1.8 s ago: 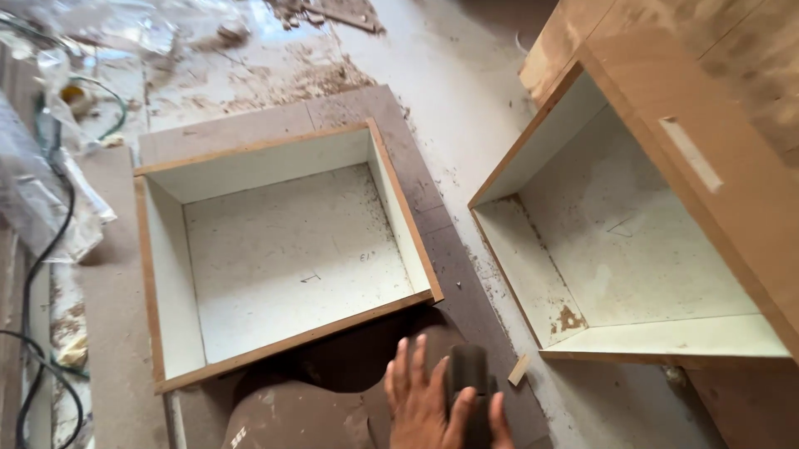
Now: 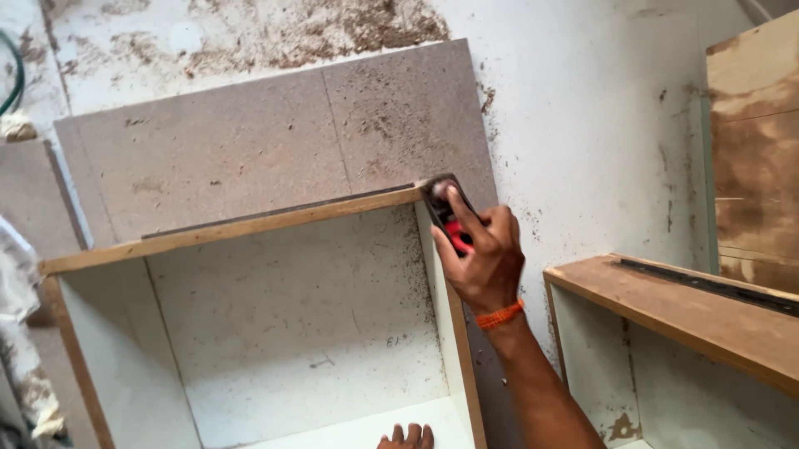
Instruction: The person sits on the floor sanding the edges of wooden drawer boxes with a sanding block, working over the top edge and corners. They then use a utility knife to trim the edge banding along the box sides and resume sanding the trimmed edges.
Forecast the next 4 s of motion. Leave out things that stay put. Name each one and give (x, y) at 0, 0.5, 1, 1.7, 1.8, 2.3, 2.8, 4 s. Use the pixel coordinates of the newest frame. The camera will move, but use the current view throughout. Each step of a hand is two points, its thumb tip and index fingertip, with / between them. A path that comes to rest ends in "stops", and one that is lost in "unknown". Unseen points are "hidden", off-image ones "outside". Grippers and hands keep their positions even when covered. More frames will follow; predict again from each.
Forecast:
black and red hand plane: (452, 220) (426, 203) (451, 303) (443, 273) (426, 182) (456, 353) (447, 307) (437, 241)
right hand: (436, 243)/(451, 199) (417, 226)/(428, 178) (439, 314)/(449, 275) (434, 283)/(446, 254) (421, 208)/(435, 182) (451, 375)/(459, 337) (442, 317)/(453, 286) (427, 258)/(437, 217)

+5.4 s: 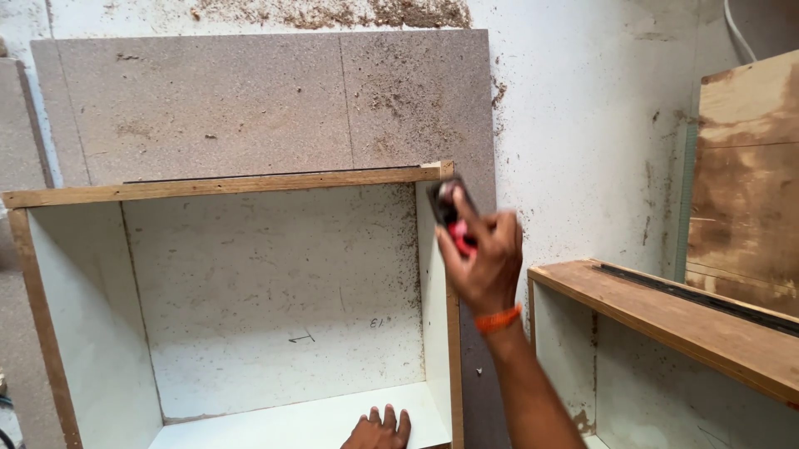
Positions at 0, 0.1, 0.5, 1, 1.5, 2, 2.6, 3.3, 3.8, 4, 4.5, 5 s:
black and red hand plane: (456, 220) (457, 247) (453, 184) (492, 304) (495, 345) (499, 376) (503, 361) outside outside outside outside outside
yellow chisel with dark handle: hidden hidden hidden hidden hidden (468, 446) (468, 446) (468, 446) (468, 446) (468, 446) outside outside
left hand: (404, 438)/(403, 411) (406, 436)/(403, 410) (407, 433)/(403, 406) (398, 441)/(399, 402) (406, 434)/(406, 398) (402, 404)/(392, 393) (406, 432)/(400, 417) outside outside outside outside outside
right hand: (439, 236)/(460, 195) (440, 256)/(461, 216) (437, 201)/(457, 157) (476, 302)/(501, 275) (480, 344)/(500, 323) (513, 444)/(524, 426) (484, 349)/(524, 331) outside outside outside outside outside

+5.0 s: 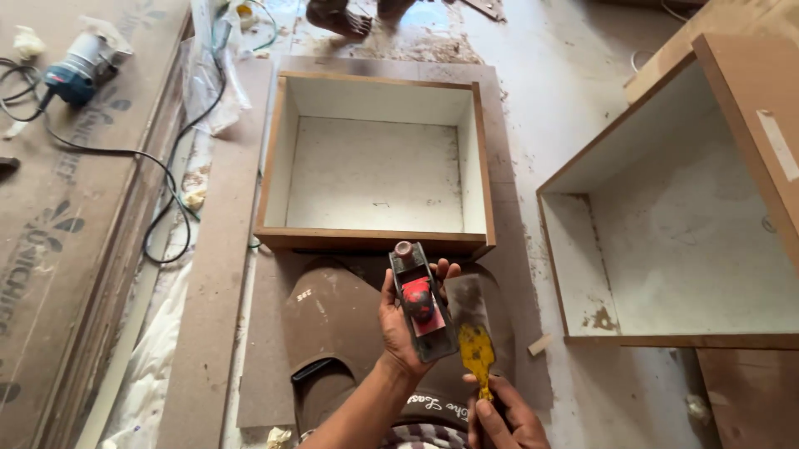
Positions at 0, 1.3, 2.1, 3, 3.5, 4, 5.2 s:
black and red hand plane: (421, 302) (414, 299) (419, 292) (402, 298) (397, 279) (405, 278) (387, 274)
yellow chisel with dark handle: (478, 364) (493, 347) (543, 337) (490, 336) (456, 328) (464, 327) hidden
left hand: (390, 270)/(430, 268) (382, 268)/(421, 266) (449, 293)/(418, 269) (392, 271)/(419, 273) (367, 261)/(412, 245) (374, 261)/(415, 247) (414, 263)/(385, 258)
right hand: (482, 401)/(471, 378) (485, 392)/(475, 376) (537, 365)/(524, 353) (492, 361)/(477, 357) (460, 356)/(444, 355) (462, 359)/(452, 359) unknown

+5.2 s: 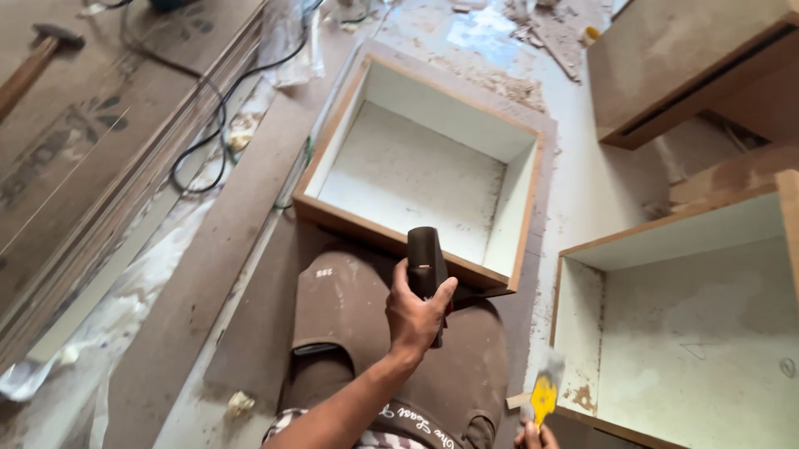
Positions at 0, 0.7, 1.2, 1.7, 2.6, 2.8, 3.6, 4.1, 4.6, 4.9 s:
black and red hand plane: (427, 279) (421, 280) (422, 288) (442, 312) (548, 233) (549, 175) (539, 134) (544, 139) (541, 178) (550, 135)
left hand: (454, 278)/(422, 259) (452, 277)/(421, 274) (446, 278)/(425, 280) (458, 305)/(453, 306) (478, 289)/(474, 264) (484, 272)/(476, 264) (465, 293)/(463, 291) (468, 290)/(465, 289) (473, 288)/(469, 284) (477, 285)/(472, 278)

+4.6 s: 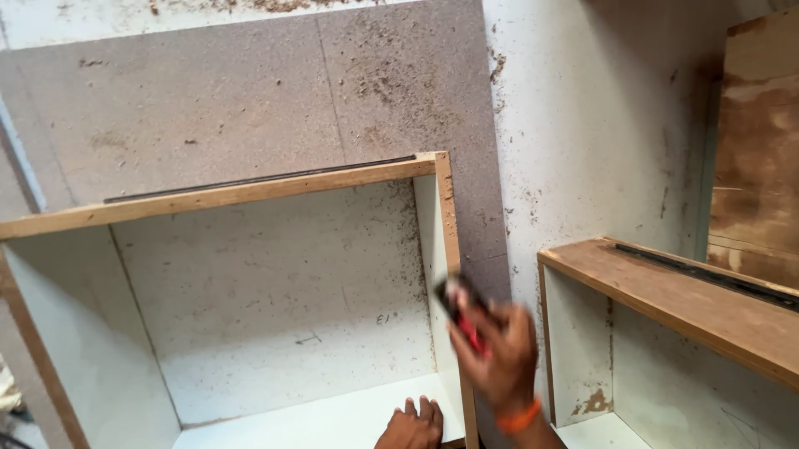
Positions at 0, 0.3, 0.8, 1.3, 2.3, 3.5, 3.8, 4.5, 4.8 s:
black and red hand plane: (468, 318) (461, 206) (453, 188) (440, 166) (456, 227) (452, 205) (448, 202) (434, 178) (439, 178)
left hand: (433, 423)/(429, 398) (435, 440)/(428, 407) (434, 444)/(426, 405) (426, 425)/(425, 406) (426, 420)/(427, 402) (435, 421)/(431, 404) (435, 411)/(433, 398) (431, 415)/(430, 401) (429, 416)/(426, 400)
right hand: (449, 322)/(462, 290) (446, 226)/(459, 186) (436, 211)/(449, 169) (430, 194)/(439, 155) (438, 242)/(450, 202) (431, 216)/(448, 171) (429, 210)/(442, 166) (420, 189)/(429, 144) (427, 195)/(434, 151)

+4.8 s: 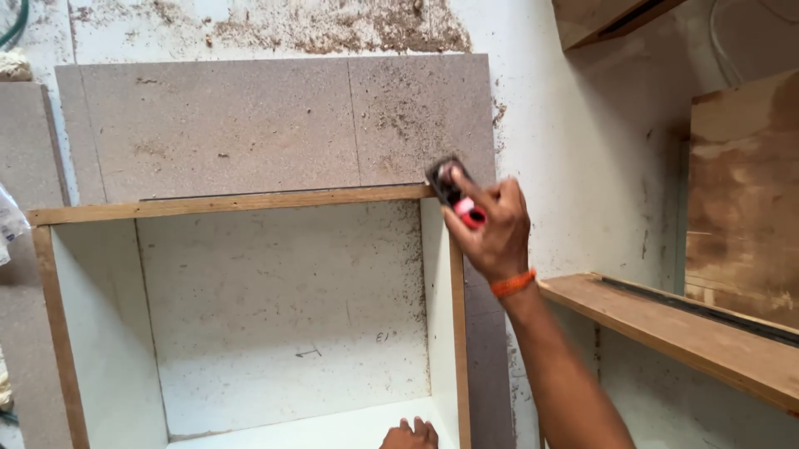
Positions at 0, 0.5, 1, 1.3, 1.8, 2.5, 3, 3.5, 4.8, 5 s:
black and red hand plane: (459, 197) (458, 187) (474, 278) (465, 218) (463, 188) (462, 205) (468, 259) (464, 251) outside outside
left hand: (428, 440)/(425, 424) (429, 443)/(427, 425) (426, 441)/(428, 424) (427, 446)/(428, 428) (426, 444)/(426, 426) outside/(425, 421) outside/(425, 415) outside/(426, 415) (409, 440)/(390, 427) (409, 443)/(392, 431)
right hand: (447, 211)/(457, 174) (442, 200)/(452, 164) (454, 281)/(473, 246) (452, 235)/(470, 198) (451, 204)/(468, 165) (446, 227)/(465, 189) (454, 271)/(473, 238) (449, 270)/(469, 236) outside outside

